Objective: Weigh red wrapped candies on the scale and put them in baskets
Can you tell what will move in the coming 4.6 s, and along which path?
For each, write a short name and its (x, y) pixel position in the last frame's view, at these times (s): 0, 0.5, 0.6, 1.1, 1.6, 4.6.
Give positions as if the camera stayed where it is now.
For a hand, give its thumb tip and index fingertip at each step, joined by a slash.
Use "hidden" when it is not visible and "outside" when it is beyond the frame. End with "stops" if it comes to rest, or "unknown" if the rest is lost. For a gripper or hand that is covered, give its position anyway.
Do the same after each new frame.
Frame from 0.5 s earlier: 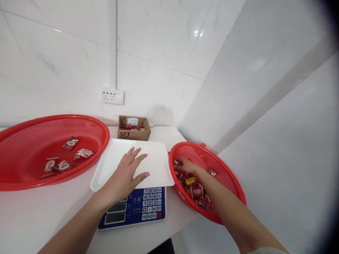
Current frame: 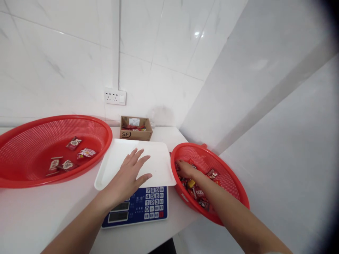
dark red wrapped candy: hidden hidden hidden (142, 159) (134, 162) (132, 160)
dark red wrapped candy: hidden hidden (185, 150) (153, 168) stops
dark red wrapped candy: hidden hidden hidden hidden (160, 158) (142, 175)

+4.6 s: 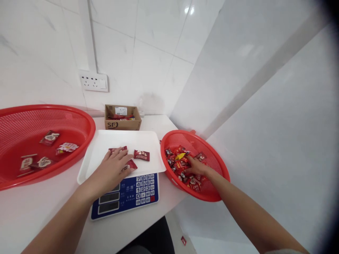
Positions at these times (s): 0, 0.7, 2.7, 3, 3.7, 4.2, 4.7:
red candy with white label: hidden (175, 149) (131, 164) stops
maroon snack packet: hidden hidden hidden hidden (157, 158) (113, 145) (113, 146)
maroon snack packet with checkered edge: hidden hidden hidden (196, 169) (171, 157) (155, 160) (148, 166)
left hand: (133, 167)/(134, 157) (132, 168)/(133, 157) (125, 149)/(124, 138) (127, 151)/(127, 142) (139, 162)/(141, 148) (114, 144)/(112, 134) (113, 144)/(111, 135)

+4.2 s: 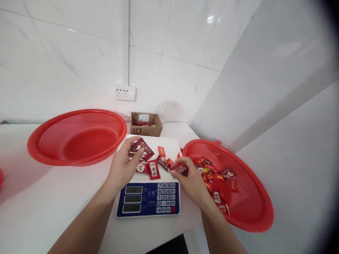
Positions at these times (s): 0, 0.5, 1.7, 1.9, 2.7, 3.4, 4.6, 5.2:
dark red wrapped candy: (163, 163) (163, 163) (163, 163) (163, 163) (160, 157) (157, 152) (129, 134) hidden
small orange-red candy: (171, 162) (171, 162) (171, 162) (171, 162) (171, 162) (171, 162) (149, 128) hidden
maroon snack packet with checkered edge: (179, 168) (172, 173) (221, 185) hidden hidden hidden hidden hidden
left hand: (143, 148)/(142, 139) (143, 148)/(141, 139) (161, 172)/(158, 157) (163, 175)/(160, 157) (163, 171)/(163, 159) (162, 159)/(161, 146) (143, 124)/(141, 126) (139, 148)/(138, 143)
right hand: (172, 169)/(175, 163) (166, 177)/(162, 160) (214, 184)/(209, 181) (218, 187)/(223, 176) (191, 210)/(186, 206) (189, 207)/(183, 204) stops

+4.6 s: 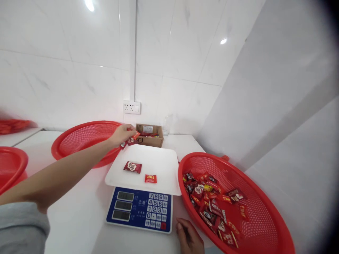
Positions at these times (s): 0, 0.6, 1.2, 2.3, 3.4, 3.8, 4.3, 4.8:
small orange-red candy: (151, 179) (151, 179) (153, 172) hidden hidden hidden hidden hidden
left hand: (140, 134)/(138, 136) (134, 155)/(135, 151) (156, 179)/(159, 172) (118, 145)/(114, 148) (158, 180)/(160, 177) (157, 178)/(159, 176) (153, 177)/(155, 175) (153, 179)/(155, 177)
right hand: (178, 223)/(175, 222) (178, 224)/(175, 223) (178, 224)/(175, 223) (178, 223)/(172, 220) (217, 209)/(209, 194) (202, 208)/(193, 188) (211, 195)/(210, 189) (327, 194)/(298, 186)

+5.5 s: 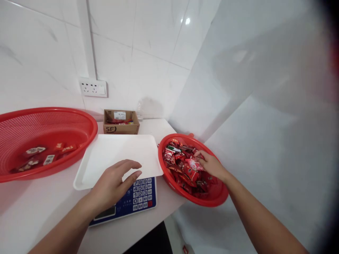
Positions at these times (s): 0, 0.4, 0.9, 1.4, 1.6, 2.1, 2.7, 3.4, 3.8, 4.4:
dark red candy with heart print: hidden hidden (140, 168) (135, 166) (126, 158) (123, 158) (119, 157) stops
red and white candy packet: hidden hidden hidden hidden hidden (171, 155) (140, 175) (138, 183) (141, 184) (128, 172)
left hand: (139, 171)/(141, 168) (140, 172)/(142, 169) (137, 170)/(135, 175) (135, 165)/(134, 165) (127, 159)/(129, 157) (130, 166)/(133, 158) (134, 169)/(138, 180) (137, 184)/(148, 191) (133, 200)/(149, 177) (134, 178)/(138, 175)
right hand: (196, 158)/(192, 158) (181, 153)/(178, 144) (144, 165)/(140, 166) (141, 166)/(140, 175) (157, 154)/(154, 149) (169, 159)/(170, 159) (142, 178)/(144, 181) (136, 194)/(132, 200) (149, 183)/(139, 205) (144, 193)/(131, 208)

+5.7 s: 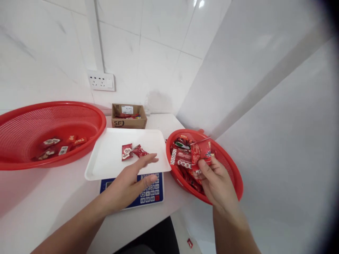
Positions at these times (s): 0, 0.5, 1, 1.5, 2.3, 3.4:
dark red packet with checkered ends: hidden (146, 174) (136, 167) (129, 168) hidden (107, 162)
bright red printed packet: hidden (166, 161) (164, 167) (154, 183) (198, 163) hidden
left hand: (152, 173)/(154, 156) (150, 188)/(155, 168) (130, 169)/(141, 169) (138, 166)/(139, 162) (125, 156)/(130, 148) (149, 172)/(156, 163)

